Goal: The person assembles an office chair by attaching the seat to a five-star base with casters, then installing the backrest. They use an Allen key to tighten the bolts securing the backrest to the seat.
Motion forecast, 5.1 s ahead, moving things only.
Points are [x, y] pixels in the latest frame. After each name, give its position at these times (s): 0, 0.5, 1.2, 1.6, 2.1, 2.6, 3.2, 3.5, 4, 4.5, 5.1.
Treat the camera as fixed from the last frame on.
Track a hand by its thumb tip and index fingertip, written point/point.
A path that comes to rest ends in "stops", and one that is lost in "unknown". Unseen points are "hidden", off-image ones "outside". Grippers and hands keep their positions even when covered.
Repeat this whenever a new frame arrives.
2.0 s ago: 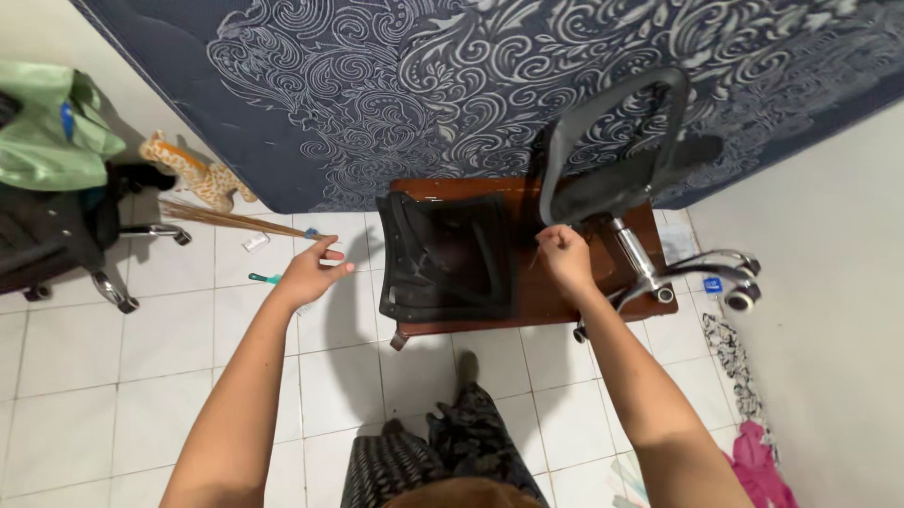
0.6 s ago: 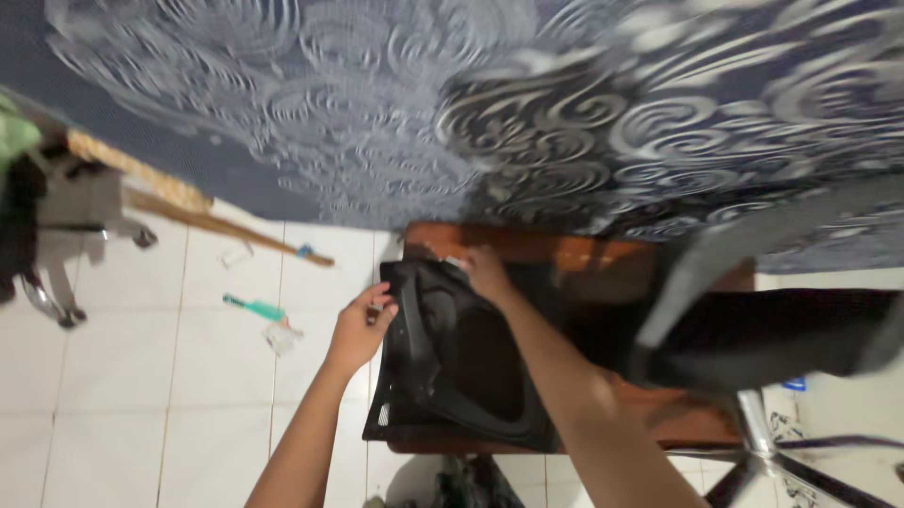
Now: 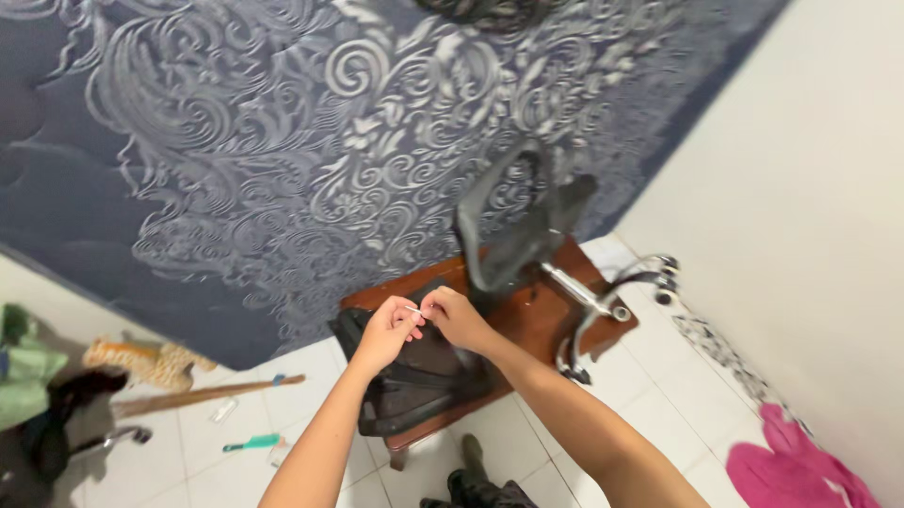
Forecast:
silver Allen key: hidden [507, 328] [597, 349] [632, 357] [620, 349] [581, 337] [579, 319] [597, 306] [600, 308] [596, 309] [583, 303]
small silver bolt: [415, 310] [459, 329] [547, 357] [561, 358] [557, 354] [545, 323] [554, 298] [569, 286] stops
left hand: [416, 316]/[416, 313] [457, 336]/[452, 329] [547, 364]/[550, 353] [562, 363]/[563, 354] [560, 355]/[560, 350] [551, 327]/[550, 321] [520, 289]/[515, 302] [504, 263]/[486, 281] [538, 253]/[512, 268] [550, 254]/[520, 262] [554, 256]/[522, 264]
right hand: [427, 310]/[427, 312] [501, 330]/[502, 325] [633, 322]/[631, 323] [660, 341]/[661, 340] [647, 346]/[644, 339] [604, 351]/[604, 349] [600, 337]/[597, 338] [616, 323]/[616, 323] [617, 323]/[618, 323] [613, 323]/[615, 323] [600, 319]/[600, 321]

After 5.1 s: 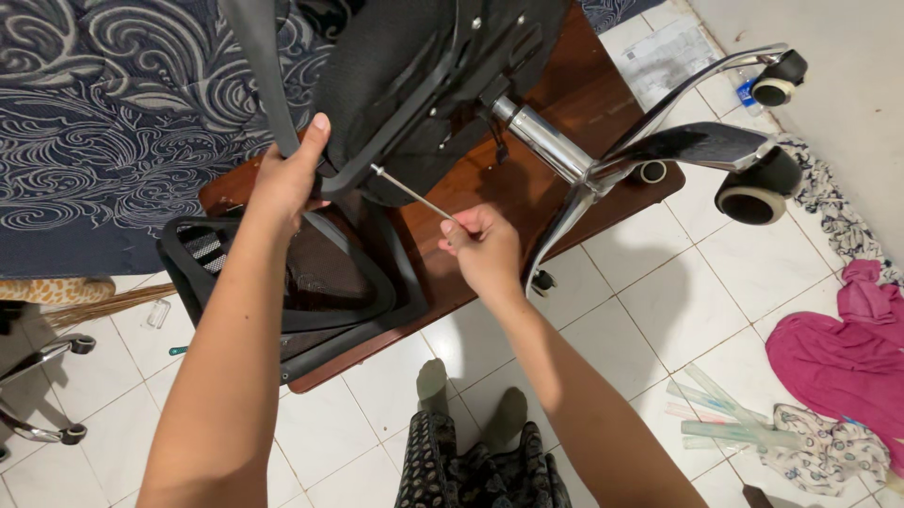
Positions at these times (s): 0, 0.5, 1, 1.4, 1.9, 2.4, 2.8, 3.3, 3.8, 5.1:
left hand: [323, 117]/[310, 137] [288, 123]/[307, 146] [348, 151]/[274, 94] [368, 181]/[301, 84] [372, 181]/[309, 99] [377, 182]/[314, 100] [376, 178]/[307, 96] [367, 178]/[306, 100] [368, 177]/[308, 101] [371, 174]/[313, 91]
right hand: [449, 222]/[453, 224] [447, 224]/[448, 231] [442, 232]/[443, 237] [430, 238]/[433, 241] [436, 238]/[438, 242] [440, 233]/[450, 235] [447, 234]/[444, 238] [435, 251]/[435, 231] [460, 223]/[454, 221] [445, 233]/[441, 223]

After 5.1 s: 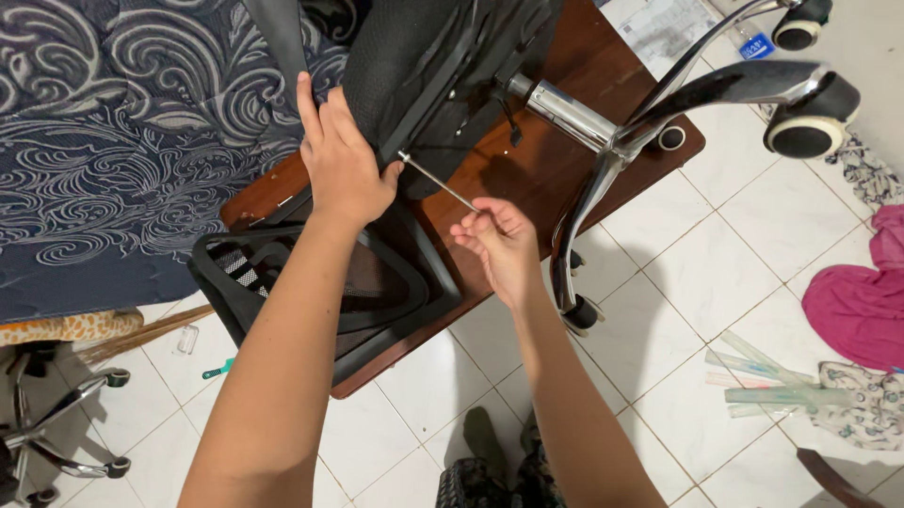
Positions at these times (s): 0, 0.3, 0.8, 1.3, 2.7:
right hand: [479, 214]/[473, 205] [477, 210]/[480, 204] [492, 209]/[485, 203] [480, 212]/[481, 207] [482, 197]/[479, 187]

